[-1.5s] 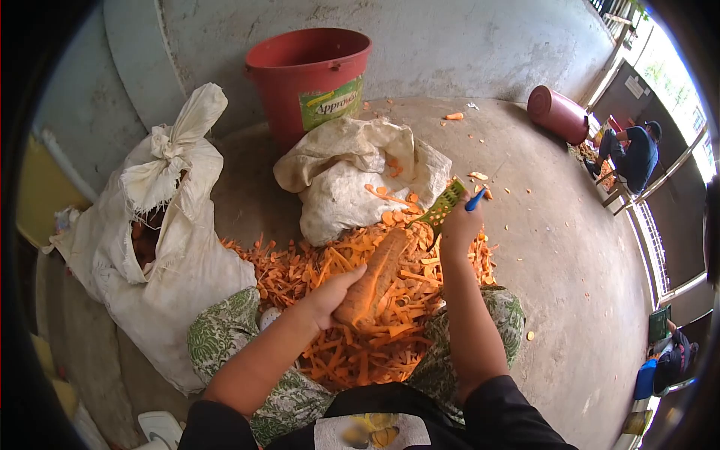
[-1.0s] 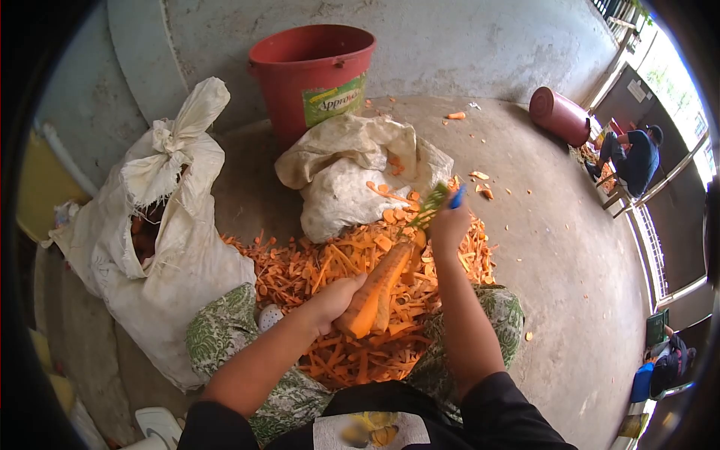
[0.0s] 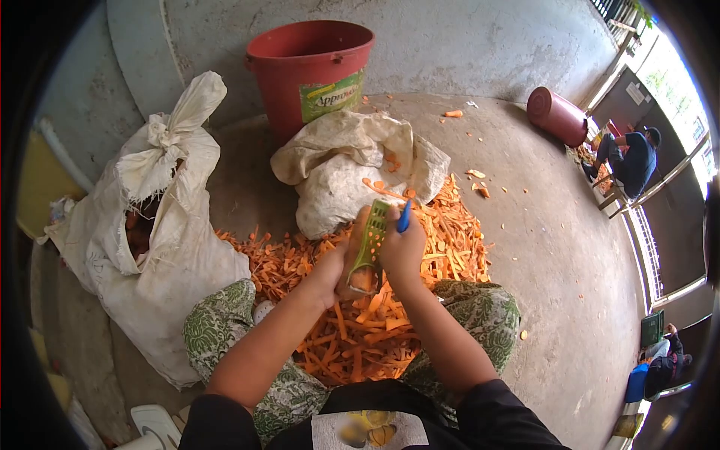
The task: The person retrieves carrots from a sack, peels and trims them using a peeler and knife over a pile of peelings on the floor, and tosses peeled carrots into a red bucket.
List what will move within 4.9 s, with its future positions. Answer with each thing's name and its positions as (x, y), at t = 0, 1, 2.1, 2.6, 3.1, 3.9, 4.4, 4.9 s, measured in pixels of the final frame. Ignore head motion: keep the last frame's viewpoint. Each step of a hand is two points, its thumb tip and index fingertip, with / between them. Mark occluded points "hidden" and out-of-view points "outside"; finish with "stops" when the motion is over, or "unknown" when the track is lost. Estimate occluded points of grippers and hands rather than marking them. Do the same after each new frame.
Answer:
long thick carrot: (358, 256) (370, 286) (356, 272) (355, 276) (373, 287) (361, 293) (355, 291) (374, 284)
green peeler: (370, 246) (446, 203) (372, 250) (372, 245) (441, 201) (370, 245) (357, 257) (449, 203)
blue-handled knife: (407, 206) (490, 189) (422, 209) (425, 209) (479, 187) (404, 212) (398, 218) (494, 188)
left hand: (351, 237)/(370, 243) (360, 269)/(375, 289) (350, 251)/(371, 261) (348, 252)/(370, 261) (360, 271)/(376, 287) (358, 259)/(373, 271) (355, 256)/(372, 272) (363, 274)/(377, 289)
right hand: (388, 211)/(391, 223) (469, 187)/(459, 193) (393, 214)/(388, 231) (398, 209)/(392, 220) (467, 183)/(460, 195) (394, 209)/(395, 223) (377, 218)/(376, 230) (476, 185)/(467, 193)

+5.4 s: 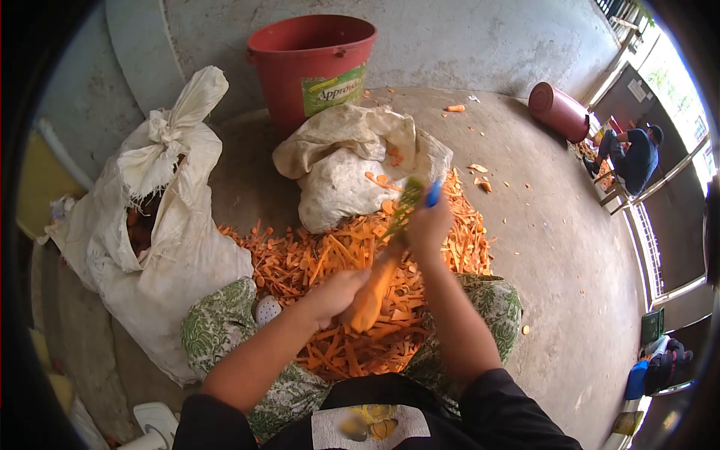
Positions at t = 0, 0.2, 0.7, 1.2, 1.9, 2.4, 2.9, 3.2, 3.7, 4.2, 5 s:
long thick carrot: (375, 288) (381, 283) (358, 284) (372, 272) (373, 286) (354, 259) (372, 287) (383, 288) (357, 280) (369, 284) (348, 255)
green peeler: (402, 214) (459, 196) (359, 253) (454, 195) (405, 213) (362, 244) (392, 221) (450, 197) (359, 253) (380, 227) (439, 211)
blue-handled knife: (436, 184) (505, 181) (394, 214) (498, 181) (441, 186) (408, 206) (429, 188) (495, 186) (404, 211) (413, 194) (472, 168)
left hand: (369, 269)/(381, 284) (371, 274)/(382, 285) (357, 246)/(375, 254) (360, 260)/(375, 276) (363, 266)/(380, 279) (343, 243)/(365, 250) (365, 267)/(381, 276) (371, 275)/(387, 290) (350, 244)/(370, 252) (359, 258)/(380, 268) (363, 279)/(358, 248)
right hand: (425, 190)/(426, 195) (488, 178)/(476, 186) (375, 215)/(378, 227) (480, 177)/(473, 185) (429, 187)/(430, 192) (386, 207)/(381, 225) (411, 192)/(411, 202) (479, 182)/(470, 192) (382, 213)/(377, 231) (401, 197)/(402, 208) (452, 168)/(441, 178)

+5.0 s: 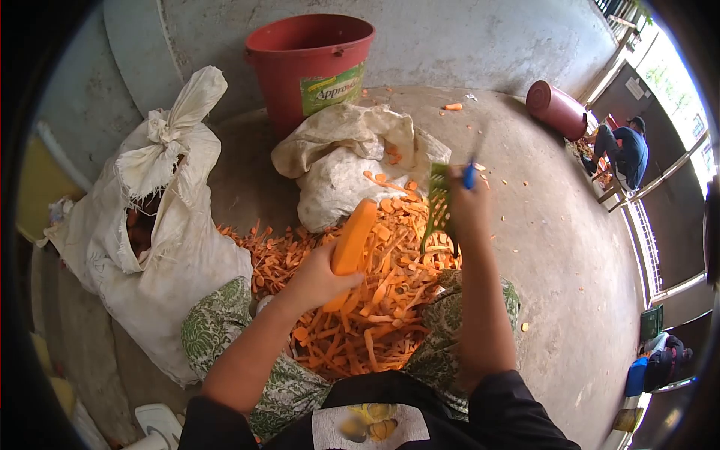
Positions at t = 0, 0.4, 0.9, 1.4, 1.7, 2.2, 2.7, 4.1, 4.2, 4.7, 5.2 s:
long thick carrot: (349, 253) (342, 254) (351, 235) (350, 234) (339, 241) (332, 233) (359, 230) (365, 276) (365, 276) (367, 276) (376, 286)
green peeler: (439, 208) (389, 270) (394, 269) (393, 263) (386, 266) (344, 292) (376, 233) (389, 218) (391, 217) (394, 214) (452, 191)
blue-handled knife: (471, 165) (379, 232) (381, 235) (380, 228) (372, 230) (389, 209) (404, 190) (434, 182) (435, 185) (438, 186) (492, 179)
left hand: (365, 277)/(358, 246) (361, 264)/(358, 259) (350, 258)/(345, 238) (344, 256)/(338, 236) (339, 262)/(337, 243) (354, 231)/(345, 223) (344, 245)/(341, 222) (379, 278)/(378, 265) (379, 279)/(378, 266) (383, 279)/(380, 271) (385, 306)/(388, 285)
right hand: (452, 166)/(441, 176) (388, 246)/(392, 241) (397, 244)/(400, 237) (392, 238)/(397, 235) (378, 237)/(383, 236) (330, 255)/(323, 250) (386, 202)/(379, 212) (415, 187)/(411, 202) (415, 187)/(412, 203) (421, 186)/(419, 198) (477, 177)/(469, 187)

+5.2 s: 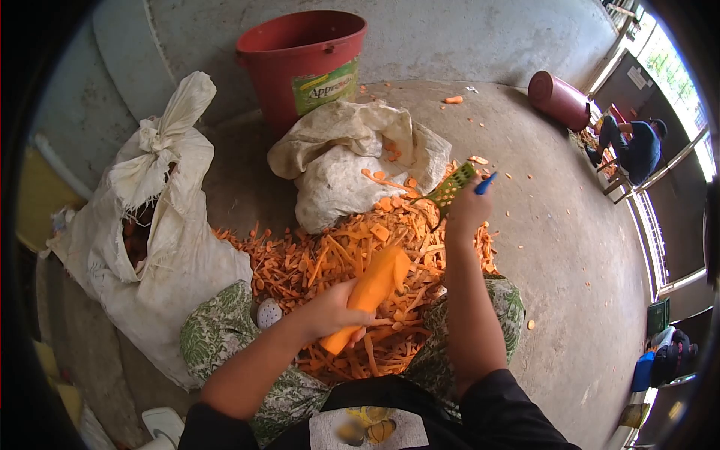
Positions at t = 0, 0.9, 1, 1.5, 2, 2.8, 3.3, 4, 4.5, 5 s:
long thick carrot: (366, 298) (339, 245) (335, 246) (331, 267) (327, 341) hidden hidden hidden hidden hidden
green peeler: (449, 191) (382, 291) (380, 291) (384, 260) (454, 229) (448, 230) (420, 231) (401, 227) (409, 225) (410, 224)
blue-handled knife: (492, 178) (361, 256) (359, 255) (381, 222) (472, 180) (463, 184) (425, 186) (403, 185) (415, 182) (414, 184)
left hand: (375, 319)/(379, 296) (349, 261)/(343, 239) (348, 261)/(341, 240) (353, 291)/(348, 272) (312, 338)/(329, 328) (138, 248)/(138, 246) (154, 246)/(151, 243) (151, 223)/(143, 217) (146, 227)/(139, 223) (141, 243)/(134, 232)
right hand: (476, 175)/(468, 186) (378, 264)/(382, 256) (376, 261)/(381, 255) (388, 242)/(390, 240) (460, 188)/(462, 200) (452, 190)/(457, 202) (417, 194)/(424, 202) (398, 195)/(407, 201) (407, 191)/(417, 199) (406, 192)/(415, 201)

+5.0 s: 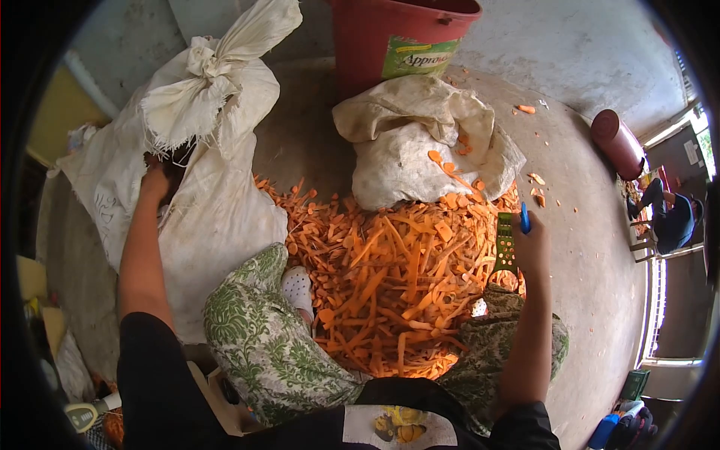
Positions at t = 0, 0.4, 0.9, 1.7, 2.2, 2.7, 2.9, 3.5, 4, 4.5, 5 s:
stubby thick carrot: hidden hidden hidden (158, 151) (382, 245) (462, 298) (465, 304) (469, 319) (451, 309) (459, 320) (449, 315)
green peeler: (506, 249) (500, 248) (490, 244) (503, 252) (507, 268) (490, 271) (486, 270) (520, 239) (480, 275) (500, 245) (471, 283)
blue-handled knife: (523, 209) (515, 208) (503, 207) (521, 212) (534, 226) (551, 238) (542, 236) (564, 229) (534, 243) (543, 227) (522, 247)
left hand: (169, 180)/(163, 165) (163, 180)/(160, 173) (175, 168)/(162, 165) (125, 157)/(140, 156) (328, 315)/(405, 206) (463, 269)/(483, 276) (462, 270)/(483, 278) (470, 296)/(481, 313) (458, 272)/(476, 282) (459, 292)/(469, 310) (459, 276)/(475, 292)
right hand: (514, 215)/(517, 227) (508, 215)/(513, 226) (496, 213)/(501, 223) (513, 218)/(517, 230) (523, 232)/(522, 235) (526, 236)/(508, 251) (522, 237)/(507, 251) (554, 224)/(545, 227) (521, 238)/(504, 250) (534, 223)/(524, 229) (506, 246)/(493, 261)

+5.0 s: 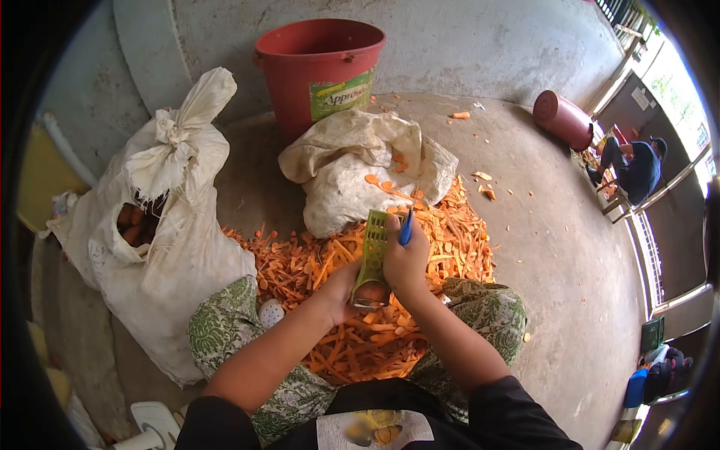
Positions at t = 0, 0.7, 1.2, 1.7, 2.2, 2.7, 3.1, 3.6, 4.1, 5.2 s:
stubby thick carrot: (370, 289) (372, 289) (379, 292) (370, 286) (375, 287) (388, 289) (369, 287) (377, 285) (380, 293) (368, 292)
green peeler: (374, 255) (375, 255) (399, 234) (379, 252) (381, 255) (441, 208) (374, 256) (428, 218) (407, 226) (371, 259)
blue-handled knife: (409, 216) (412, 216) (435, 208) (424, 218) (422, 216) (478, 196) (417, 216) (477, 193) (444, 200) (405, 224)
left hand: (368, 255)/(389, 267) (370, 255)/(389, 266) (379, 266)/(391, 280) (367, 252)/(385, 262) (367, 253)/(388, 261) (374, 266)/(396, 283) (361, 251)/(383, 261) (373, 264)/(391, 284) (378, 270)/(395, 289) (364, 251)/(386, 266)
right hand: (391, 218)/(389, 234) (397, 215)/(396, 231) (420, 207)/(418, 216) (405, 215)/(398, 226) (404, 218)/(400, 238) (459, 192)/(453, 201) (397, 218)/(392, 230) (455, 194)/(444, 208) (433, 198)/(429, 205) (395, 223)/(393, 228)

